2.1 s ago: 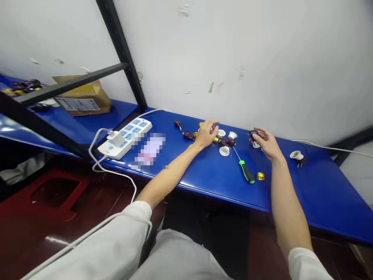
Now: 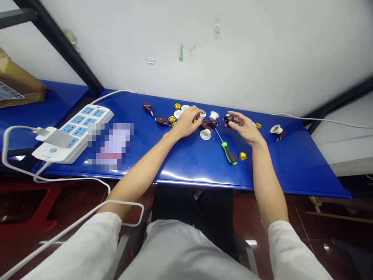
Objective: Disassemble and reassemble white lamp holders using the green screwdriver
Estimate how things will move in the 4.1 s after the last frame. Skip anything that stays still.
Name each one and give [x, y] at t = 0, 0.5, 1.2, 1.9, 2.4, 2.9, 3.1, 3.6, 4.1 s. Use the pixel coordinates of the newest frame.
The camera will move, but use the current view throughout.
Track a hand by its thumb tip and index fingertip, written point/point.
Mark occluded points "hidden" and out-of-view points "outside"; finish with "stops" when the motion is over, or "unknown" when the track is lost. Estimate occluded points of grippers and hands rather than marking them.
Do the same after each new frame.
dark brown lamp holder plug base: [232, 119] [234, 118] [208, 125] [205, 121] [204, 118] [203, 116] [204, 117] [206, 120] [206, 121]
left hand: [203, 116]/[205, 116] [205, 119]/[208, 119] [214, 131]/[217, 121] [209, 125]/[213, 114] [209, 122]/[211, 112] [210, 122]/[210, 112] [211, 123]/[211, 114] [213, 128]/[214, 117] [213, 129]/[214, 118]
right hand: [227, 123]/[225, 113] [233, 118]/[231, 111] [216, 125]/[211, 117] [219, 125]/[217, 124] [220, 124]/[219, 125] [223, 120]/[223, 120] [219, 121]/[221, 121] [214, 121]/[213, 122] [213, 122]/[212, 124]

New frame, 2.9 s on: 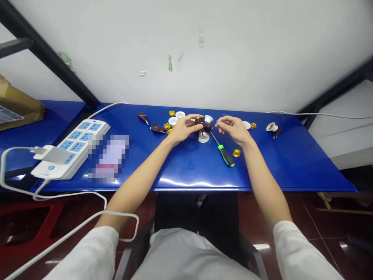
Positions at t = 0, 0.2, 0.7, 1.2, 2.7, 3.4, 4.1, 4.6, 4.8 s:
dark brown lamp holder plug base: [197, 122] [197, 123] [200, 126] [200, 126] [203, 133] stops
left hand: [204, 127]/[203, 118] [205, 128]/[205, 119] [207, 133]/[207, 122] [207, 134]/[208, 123] [207, 141]/[213, 129] [207, 141]/[212, 131] [209, 138]/[212, 127] stops
right hand: [216, 124]/[217, 124] [213, 126]/[215, 125] [208, 127]/[207, 127] [207, 127]/[206, 129] [205, 139]/[214, 131] stops

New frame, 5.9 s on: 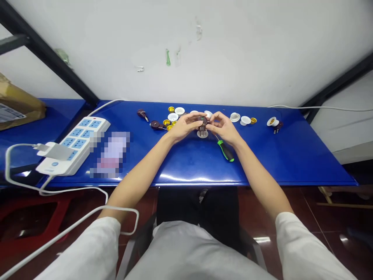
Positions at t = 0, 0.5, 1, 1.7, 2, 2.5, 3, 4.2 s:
dark brown lamp holder plug base: [201, 124] [200, 124] [194, 122] [184, 120] [183, 118] [182, 117] [182, 118] [187, 119]
left hand: [204, 124]/[206, 116] [203, 125]/[207, 117] [201, 126]/[204, 117] [191, 112]/[193, 108] [185, 107]/[188, 104] [183, 107]/[187, 103] [183, 106]/[187, 102] [189, 109]/[192, 106]
right hand: [205, 127]/[212, 123] [204, 125]/[205, 122] [206, 123]/[206, 123] [199, 131]/[198, 130] [192, 138]/[190, 137] [188, 137]/[189, 141] [192, 136]/[188, 139] [222, 111]/[221, 112]

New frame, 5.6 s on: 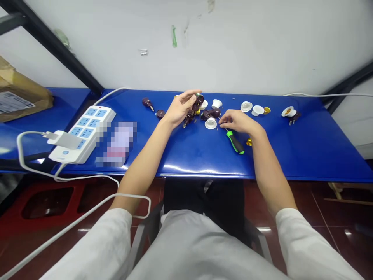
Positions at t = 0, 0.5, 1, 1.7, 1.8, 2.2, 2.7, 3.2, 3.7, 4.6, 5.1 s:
dark brown lamp holder plug base: [195, 107] [195, 109] [204, 111] [205, 113] [205, 112] [206, 113] [206, 114] [208, 117] [208, 118] [208, 120] [209, 121]
left hand: [198, 97]/[201, 93] [200, 99]/[201, 96] [207, 108]/[205, 104] [210, 109]/[206, 106] [210, 109]/[206, 106] [210, 109]/[206, 107] [211, 111]/[207, 108] [211, 113]/[208, 110] [210, 115]/[209, 111] [210, 117]/[210, 112] [210, 118]/[213, 114]
right hand: [220, 127]/[218, 127] [218, 119]/[218, 121] [213, 109]/[214, 109] [211, 112]/[211, 111] [210, 112]/[211, 111] [210, 112]/[210, 113] [210, 114]/[212, 114] [210, 118]/[217, 114] [210, 119]/[216, 115] [211, 119]/[217, 115] [212, 122]/[218, 116]

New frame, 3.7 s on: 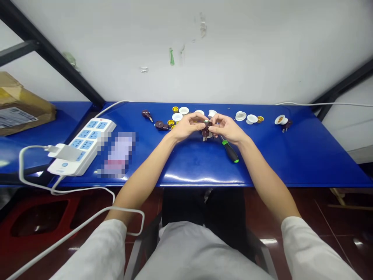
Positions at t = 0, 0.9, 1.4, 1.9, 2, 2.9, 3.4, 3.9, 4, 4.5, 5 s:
dark brown lamp holder plug base: [206, 128] [204, 130] [206, 132] [207, 131] [207, 132] [200, 144] stops
white lamp holder cup: hidden hidden hidden hidden hidden hidden hidden [203, 132] [202, 132] [203, 130] [202, 123]
left hand: [207, 126]/[206, 122] [207, 128]/[207, 123] [207, 129]/[210, 124] [207, 130]/[211, 125] [207, 129]/[211, 124] [200, 144]/[199, 141] [201, 144]/[200, 139] [198, 130]/[197, 128] [199, 126]/[197, 125] [202, 126]/[201, 125] [205, 128]/[205, 122]
right hand: [207, 129]/[213, 125] [207, 130]/[214, 126] [209, 132]/[214, 126] [207, 133]/[214, 126] [207, 132]/[214, 126] [199, 144]/[202, 137] [200, 146]/[203, 139] [206, 133]/[205, 130] [205, 134]/[204, 131] [204, 128]/[208, 129] [206, 124]/[209, 124]

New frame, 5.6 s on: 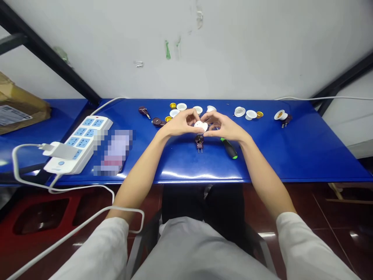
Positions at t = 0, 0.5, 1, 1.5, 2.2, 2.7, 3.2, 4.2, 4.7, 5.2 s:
dark brown lamp holder plug base: [199, 142] [199, 142] [199, 142] [199, 146] [200, 147] [201, 146] [202, 136] stops
white lamp holder cup: [200, 126] [202, 127] [203, 135] [203, 140] [201, 140] [201, 138] [201, 130] stops
left hand: [204, 133]/[197, 125] [203, 128]/[202, 124] [197, 143]/[205, 128] [197, 150]/[201, 138] [198, 150]/[200, 139] [200, 149]/[201, 138] [203, 138]/[205, 125] stops
right hand: [202, 136]/[201, 123] [204, 126]/[205, 124] [202, 135]/[206, 133] [202, 135]/[199, 136] [200, 133]/[195, 136] [202, 128]/[199, 131] [204, 138]/[202, 124] [201, 137]/[197, 122] stops

